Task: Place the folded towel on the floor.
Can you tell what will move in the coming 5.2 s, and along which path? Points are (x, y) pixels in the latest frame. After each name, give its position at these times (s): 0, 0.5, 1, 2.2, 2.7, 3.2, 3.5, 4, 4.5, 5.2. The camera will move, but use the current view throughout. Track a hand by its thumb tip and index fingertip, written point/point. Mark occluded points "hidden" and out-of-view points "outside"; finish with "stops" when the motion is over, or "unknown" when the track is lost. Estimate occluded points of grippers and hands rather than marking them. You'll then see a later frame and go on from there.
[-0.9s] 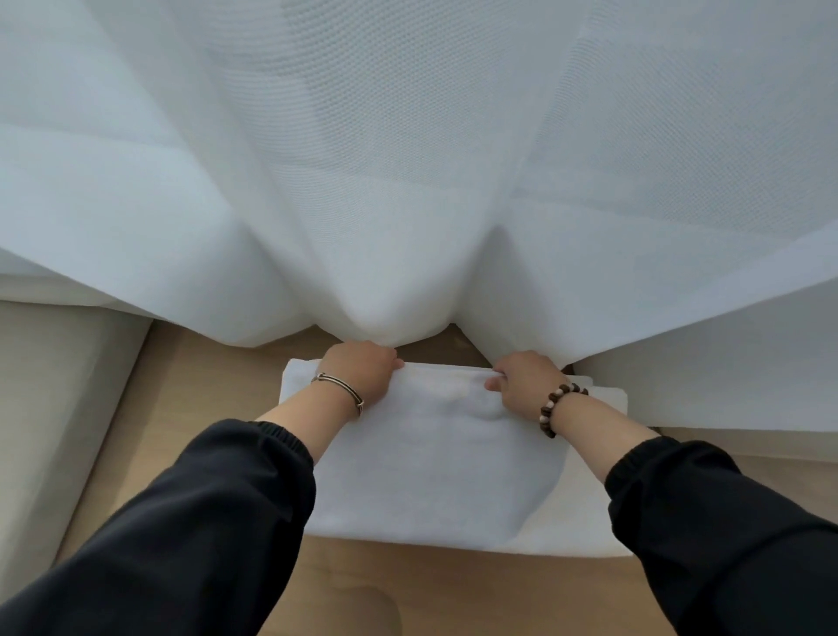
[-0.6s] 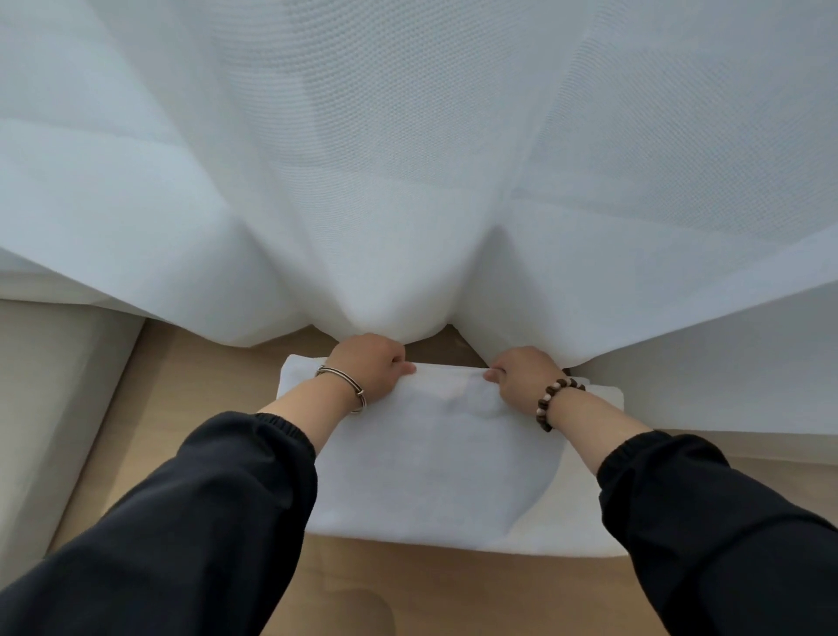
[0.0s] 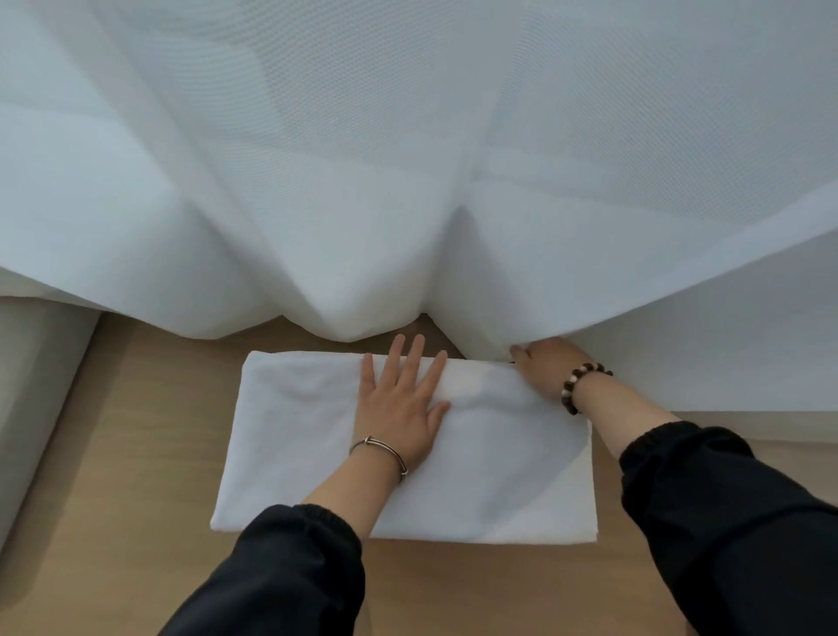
folded white towel: (409, 443) (407, 440) (404, 443) (422, 455) (409, 452) (397, 458) (382, 465) (378, 468) (404, 464) (419, 451)
left hand: (446, 397)/(442, 345) (443, 400)/(440, 346) (435, 423)/(437, 370) (295, 420)/(283, 365) (286, 418)/(246, 367) (278, 425)/(251, 388) (281, 425)/(250, 392) (269, 442)/(252, 412) (304, 446)/(282, 391) (328, 421)/(309, 370)
right hand: (514, 341)/(530, 375) (552, 325)/(554, 364) (553, 361)/(560, 383) (338, 426)/(346, 369) (325, 408)/(351, 361) (274, 349)/(292, 369) (261, 351)/(284, 380) (253, 362)/(286, 386) (341, 342)/(368, 380) (371, 413)/(376, 364)

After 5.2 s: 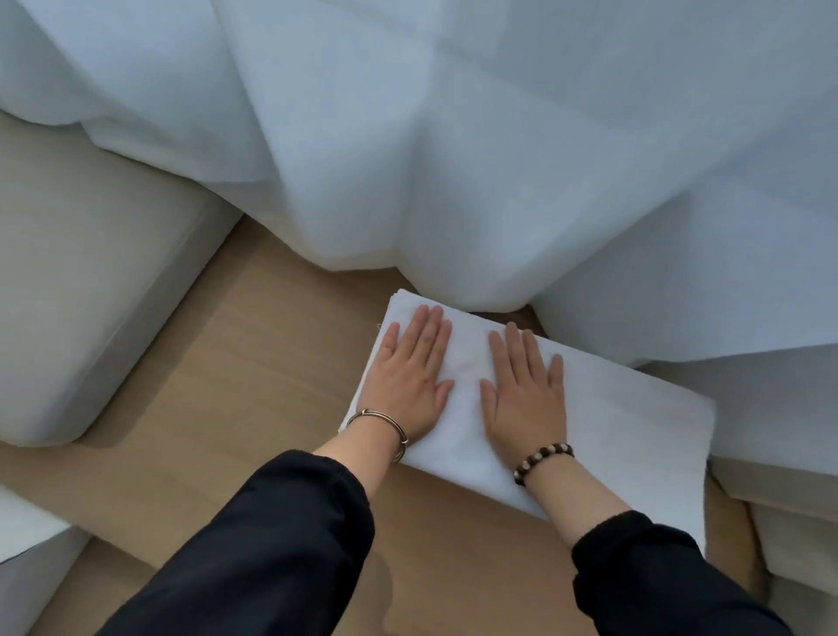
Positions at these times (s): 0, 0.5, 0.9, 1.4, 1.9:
left hand: (446, 371)/(436, 319) (487, 369)/(481, 317) (513, 404)/(514, 355) (471, 431)/(484, 378) (440, 481)/(483, 424)
right hand: (487, 377)/(497, 334) (591, 400)/(617, 362) (598, 438)/(613, 387) (552, 464)/(569, 408) (538, 501)/(570, 436)

